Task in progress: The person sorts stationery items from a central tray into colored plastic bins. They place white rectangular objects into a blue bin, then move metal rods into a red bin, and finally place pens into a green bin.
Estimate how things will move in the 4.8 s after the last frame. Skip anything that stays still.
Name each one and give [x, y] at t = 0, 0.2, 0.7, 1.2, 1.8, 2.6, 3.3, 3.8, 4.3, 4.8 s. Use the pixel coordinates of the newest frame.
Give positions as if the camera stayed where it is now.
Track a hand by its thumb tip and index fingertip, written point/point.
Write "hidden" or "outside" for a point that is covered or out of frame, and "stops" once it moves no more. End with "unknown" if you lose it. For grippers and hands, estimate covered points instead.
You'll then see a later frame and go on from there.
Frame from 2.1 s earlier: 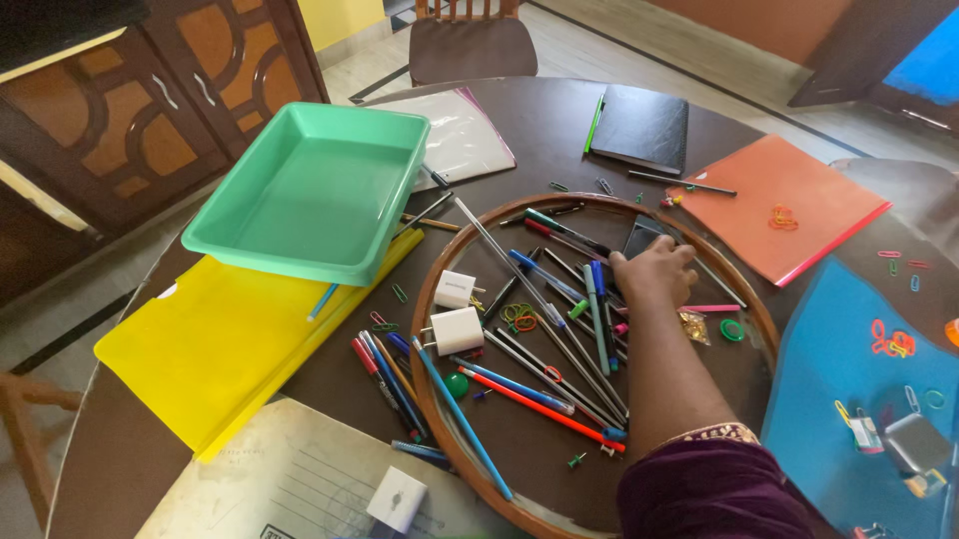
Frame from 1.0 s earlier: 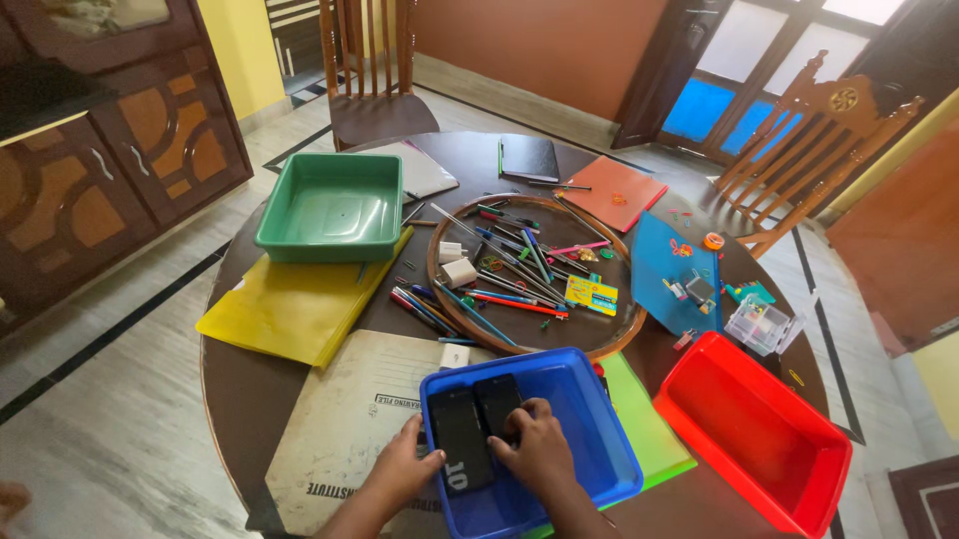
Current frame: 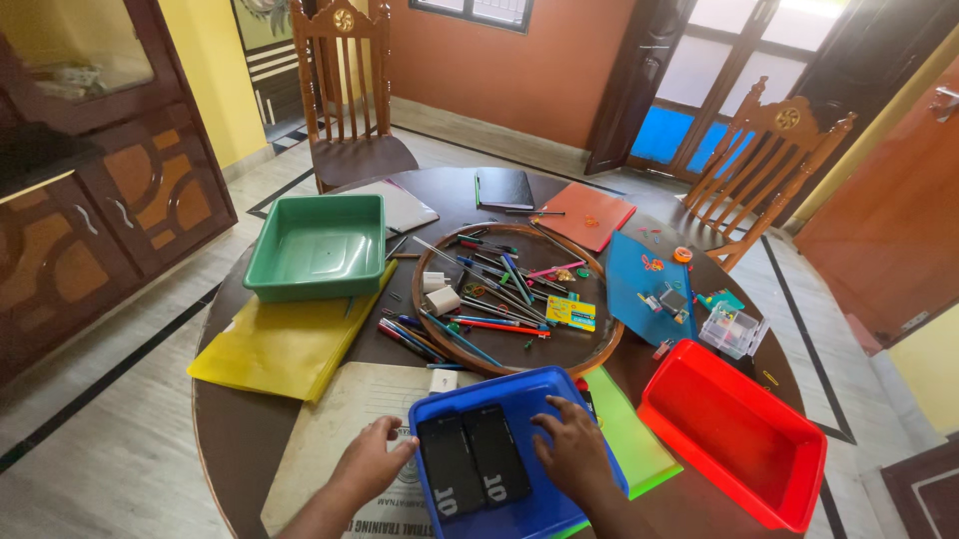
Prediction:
green plastic bin: [319, 244] [319, 244] [319, 244] [299, 258] [195, 308] [243, 323] stops
black smartphone: [496, 454] [496, 454] [483, 438] [480, 456] stops
large white charger: [444, 299] [444, 299] [444, 299] [444, 299] [444, 299] [444, 299] [432, 301] [518, 422] [501, 413] [499, 403]
left hand: [413, 441]/[396, 424] [407, 421]/[392, 405] [378, 363]/[368, 327] [284, 309]/[296, 307] [170, 378]/[183, 373] [333, 378]/[345, 342] [376, 392]/[378, 364] [453, 466]/[451, 397] [476, 525]/[479, 440] [436, 420]/[426, 383]
right hand: [533, 440]/[532, 418] [512, 431]/[511, 406] [476, 453]/[480, 436] [490, 479]/[501, 455] [492, 473]/[508, 445] [449, 339]/[444, 320] [435, 317]/[439, 288] [511, 433]/[537, 404] [511, 431]/[521, 409] [469, 336]/[470, 316]

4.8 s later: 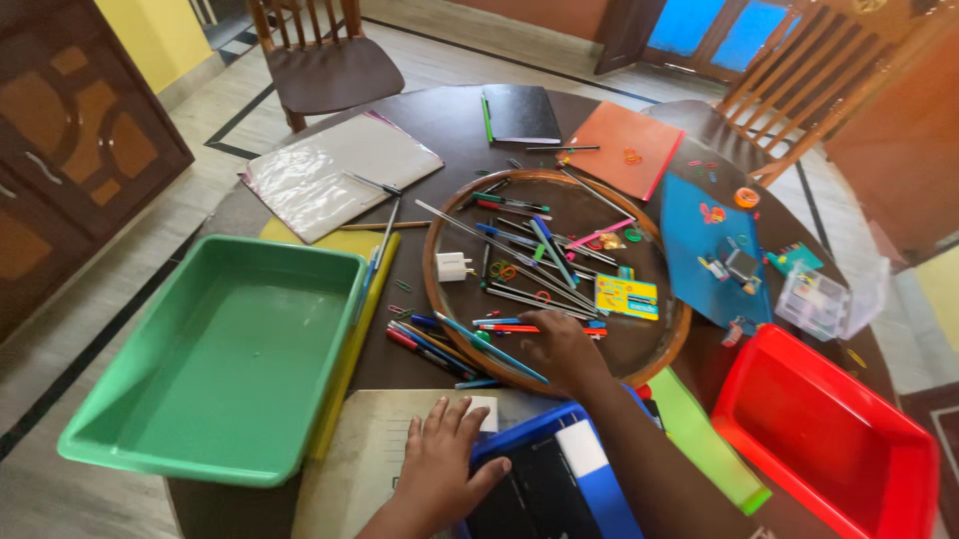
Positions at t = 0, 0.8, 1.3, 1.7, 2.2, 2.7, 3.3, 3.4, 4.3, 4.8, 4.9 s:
white charger with grey lettering: [451, 266] [478, 288] [616, 483] [598, 496] [609, 495] [609, 495] [609, 495] [609, 495] [604, 481] stops
square white charger: [484, 413] [484, 413] [484, 413] [484, 413] [483, 410] [473, 379] [621, 451] [646, 459] [607, 418] stops
yellow rubber band: hidden hidden hidden outside [618, 535] [668, 501] [723, 463] stops
left hand: [500, 469]/[478, 413] [442, 470]/[421, 406] [452, 438]/[443, 414] [466, 419]/[461, 378] [488, 431]/[474, 387] [484, 394]/[462, 356] [626, 472]/[608, 418] [642, 491]/[625, 425] [611, 509]/[586, 446] [613, 503]/[580, 433] [621, 503]/[586, 424]
right hand: [525, 347]/[524, 320] [480, 310]/[488, 288] [604, 492]/[627, 466] [613, 518]/[619, 485] outside/[625, 518] [623, 535]/[624, 525] [674, 457]/[659, 435] [652, 462]/[650, 437] [617, 434]/[629, 404] [632, 464]/[617, 437] [637, 461]/[622, 435]

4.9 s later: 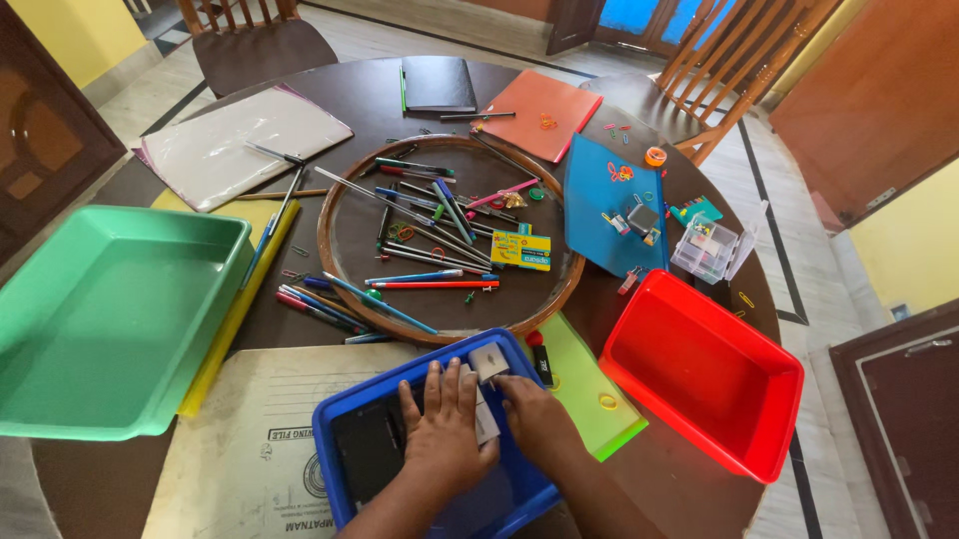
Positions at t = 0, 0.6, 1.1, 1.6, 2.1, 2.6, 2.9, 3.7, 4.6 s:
blue plastic bin: [437, 446] [437, 446] [437, 446] [437, 446] [437, 446] [453, 457] [439, 466] [449, 463] [448, 456]
dark grey charger: [643, 219] [643, 219] [643, 230] [518, 423] [513, 416] stops
small black JBL device: [541, 364] [541, 364] [541, 364] [541, 364] [541, 364] [551, 355] [511, 473] [503, 476] [503, 476]
left hand: [494, 441]/[466, 371] [467, 393]/[439, 340] [463, 400]/[433, 365] [438, 381]/[427, 347] [355, 411]/[339, 378] [331, 416]/[329, 404] [333, 420]/[330, 404] [355, 484]/[339, 458] [343, 490]/[334, 451]
right hand: [508, 399]/[497, 377] [641, 253]/[646, 231] [630, 243]/[650, 230] [540, 439]/[519, 407] [560, 361]/[562, 354] [553, 373]/[556, 353] [538, 485]/[517, 461] [544, 424]/[544, 409] [544, 425]/[550, 410]

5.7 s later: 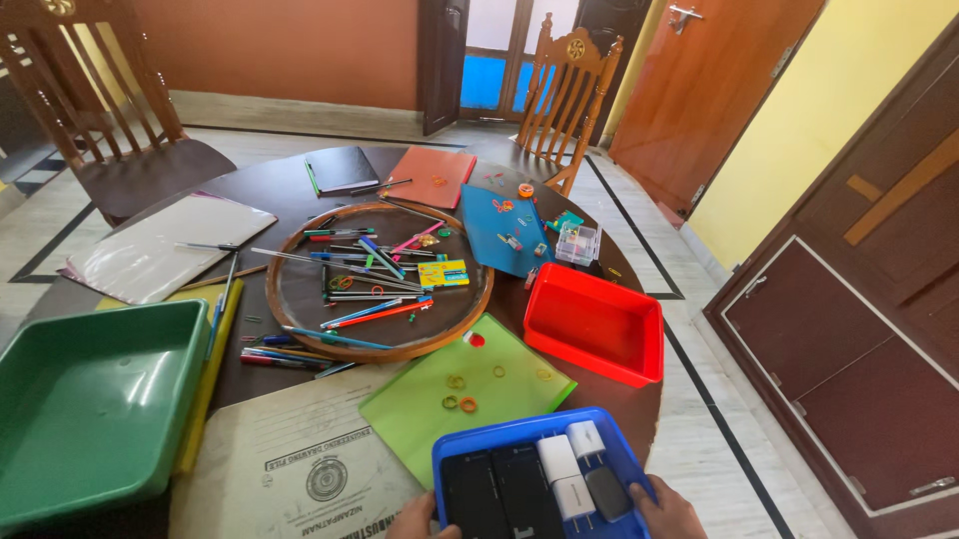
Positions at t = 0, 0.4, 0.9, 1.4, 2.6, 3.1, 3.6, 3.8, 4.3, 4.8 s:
blue plastic bin: [539, 487] [491, 440] [488, 423] [488, 423] [488, 423] [488, 423] [488, 423] [488, 423] [488, 423] [494, 432]
black smartphone marked 10: [593, 271] [593, 271] [593, 271] [593, 271] [595, 248] [615, 238] [589, 311] [569, 395] [522, 459] [610, 478]
left hand: [451, 526]/[445, 486] [405, 477]/[391, 455] [464, 460]/[423, 413] [456, 482]/[442, 456] [459, 486]/[445, 461] [464, 480]/[452, 451] [477, 494]/[453, 431] [462, 474]/[440, 426] [438, 485]/[417, 451] [428, 480]/[393, 455]
right hand: [630, 482]/[636, 473] [574, 421]/[567, 399] [584, 359]/[575, 343] [624, 275]/[623, 270] [583, 272]/[615, 249] [603, 256]/[636, 242] [588, 357]/[566, 302] [577, 430]/[526, 386] [534, 473]/[491, 447] [553, 380]/[554, 364]

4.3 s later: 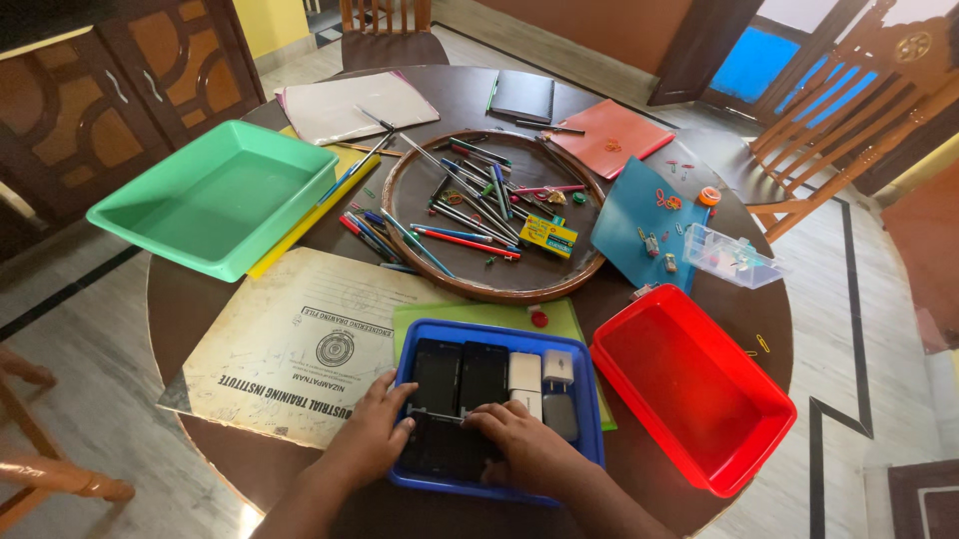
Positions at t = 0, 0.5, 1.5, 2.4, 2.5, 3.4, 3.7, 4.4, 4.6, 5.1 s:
blue plastic bin: [498, 412] [492, 416] [530, 476] [563, 483] [566, 483] [550, 474] [551, 477] [573, 453] [605, 433] [683, 388]
red plastic bin: [692, 388] [692, 388] [692, 388] [692, 388] [692, 388] [692, 388] [692, 388] [870, 394] [943, 405] [859, 428]
black smartphone marked 10: [450, 448] [659, 421] stops
lime green folder: [487, 317] [487, 317] [478, 381] [378, 373] [358, 374] [307, 361] stops
left hand: [409, 424]/[412, 382] [401, 413]/[390, 371] [410, 436]/[393, 435] [278, 398]/[267, 389] [249, 395]/[237, 384] [416, 420]/[409, 408] [455, 445]/[450, 425] [483, 413]/[480, 397] [520, 390]/[515, 376] [588, 374]/[584, 359]
right hand: [492, 479]/[468, 424] [585, 408]/[600, 393] [624, 503]/[630, 486] [651, 512]/[661, 497] [657, 516]/[667, 500] [650, 512]/[661, 507] [715, 482]/[755, 498] [890, 506]/[887, 507] outside/[952, 535] outside

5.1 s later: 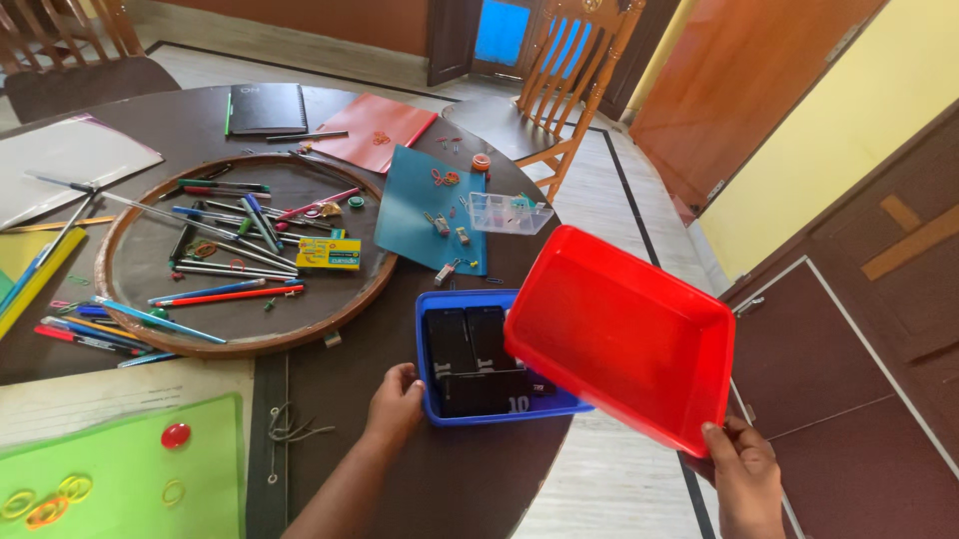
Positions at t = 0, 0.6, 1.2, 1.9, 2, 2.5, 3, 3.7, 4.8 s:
red plastic bin: [622, 338] [380, 518] [266, 492] outside outside outside outside [331, 484] [300, 428]
yellow rubber band: hidden hidden hidden hidden hidden [159, 495] [88, 525] stops
left hand: [417, 382]/[412, 367] [238, 455]/[239, 445] [106, 515]/[126, 501] outside outside outside outside [218, 519]/[205, 515] [217, 460]/[223, 465]
right hand: [713, 427]/[710, 423] [529, 532]/[519, 516] [408, 510]/[411, 486] [245, 524]/[246, 493] [250, 527]/[254, 515] [186, 501]/[191, 472] [181, 447]/[193, 439] [445, 469]/[452, 437] [277, 294]/[279, 291]

